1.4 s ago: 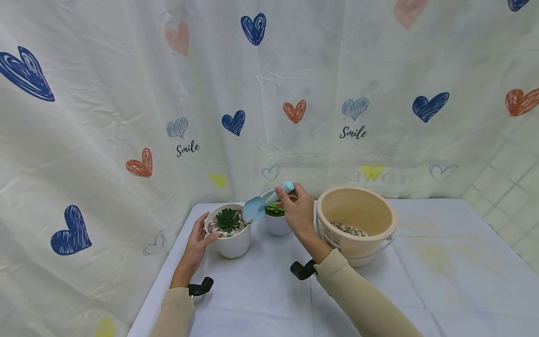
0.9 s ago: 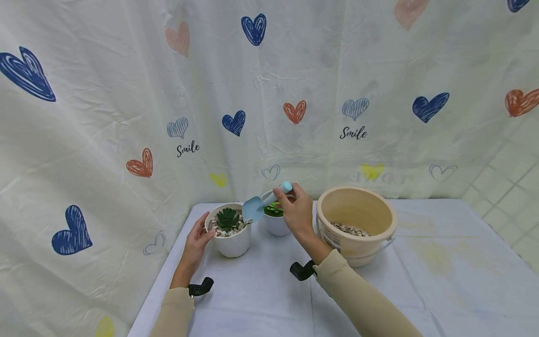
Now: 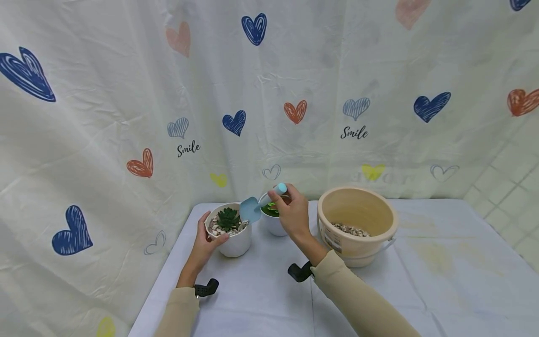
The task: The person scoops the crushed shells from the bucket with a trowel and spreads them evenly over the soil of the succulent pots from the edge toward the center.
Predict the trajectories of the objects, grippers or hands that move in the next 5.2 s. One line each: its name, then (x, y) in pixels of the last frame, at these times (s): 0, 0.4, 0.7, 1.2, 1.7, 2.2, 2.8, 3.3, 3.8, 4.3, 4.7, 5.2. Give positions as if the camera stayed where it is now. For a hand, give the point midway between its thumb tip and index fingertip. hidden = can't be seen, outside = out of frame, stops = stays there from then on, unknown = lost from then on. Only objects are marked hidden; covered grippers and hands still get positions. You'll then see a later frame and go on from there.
light blue trowel: (260, 204) (260, 204) (260, 204) (263, 204) (273, 200) (298, 196) (359, 192) (378, 198) (365, 202) (359, 205) (361, 207) (356, 213)
left hand: (225, 223) (225, 223) (223, 223) (222, 223) (220, 221) (220, 219) (243, 214) (303, 218) (329, 209) stops
right hand: (277, 192) (277, 192) (278, 193) (283, 190) (297, 186) (329, 182) (397, 181) (412, 189) (389, 187) (377, 188) (371, 194) (362, 199)

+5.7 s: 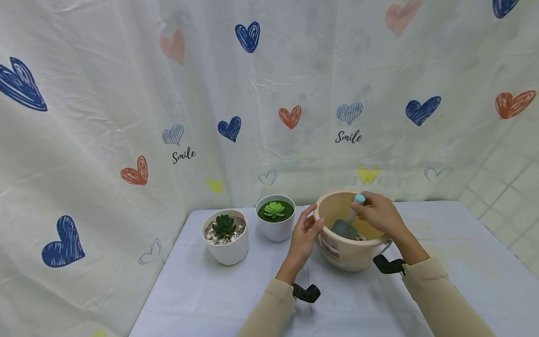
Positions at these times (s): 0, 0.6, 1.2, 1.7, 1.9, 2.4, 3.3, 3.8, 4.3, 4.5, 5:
light blue trowel: (349, 220) (348, 222) (348, 222) (351, 220) (353, 216) (358, 213) (365, 210) (365, 210) (368, 208) (369, 207) (366, 200)
left hand: (327, 212) (327, 212) (327, 212) (327, 212) (327, 212) (327, 212) (327, 212) (327, 212) (327, 212) (326, 212) (317, 224)
right hand: (359, 203) (359, 204) (360, 202) (366, 196) (370, 193) (380, 191) (395, 190) (396, 191) (402, 189) (404, 189) (402, 181)

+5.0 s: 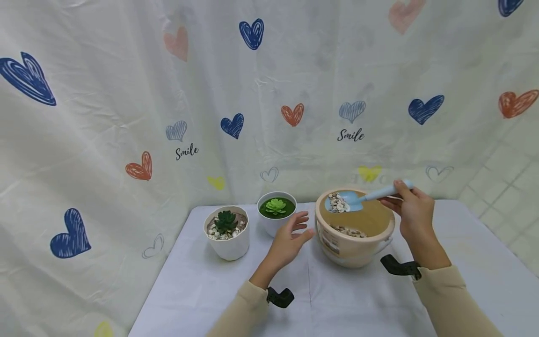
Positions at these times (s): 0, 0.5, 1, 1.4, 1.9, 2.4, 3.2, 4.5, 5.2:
light blue trowel: (367, 198) (346, 194) (314, 197) (296, 201) (282, 204) (274, 208) (268, 209) stops
left hand: (318, 221) (271, 215) (224, 209) (224, 219) (226, 224) (226, 225) stops
right hand: (403, 180) (379, 176) (345, 180) (325, 185) (308, 188) (299, 192) (289, 193) stops

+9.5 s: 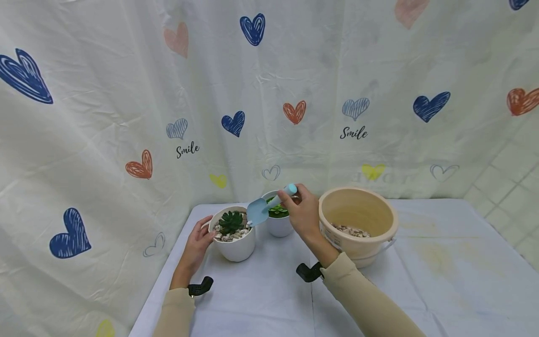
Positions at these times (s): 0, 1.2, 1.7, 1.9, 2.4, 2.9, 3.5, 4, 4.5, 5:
light blue trowel: (269, 205) (266, 205) (264, 206) (263, 205) (277, 200) (341, 197) (373, 207) (357, 209) (351, 215) (349, 217)
left hand: (220, 225) (228, 225) (226, 225) (225, 225) (224, 225) (211, 211) (291, 221) (328, 209) stops
right hand: (287, 192) (284, 194) (281, 195) (282, 194) (301, 189) (376, 186) (395, 194) (366, 195) (359, 199) (360, 203)

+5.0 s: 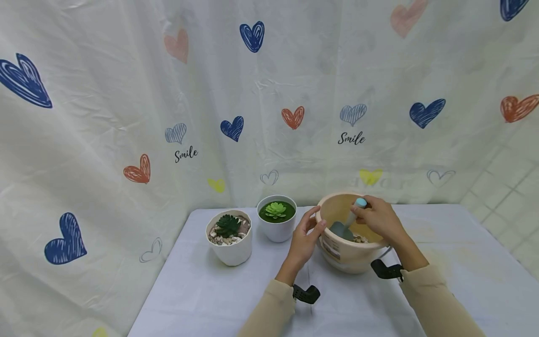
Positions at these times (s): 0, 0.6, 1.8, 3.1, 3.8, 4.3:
light blue trowel: (348, 222) (349, 224) (351, 218) (367, 211) stops
right hand: (359, 207) (360, 208) (372, 195) (400, 193) (401, 193) (404, 193)

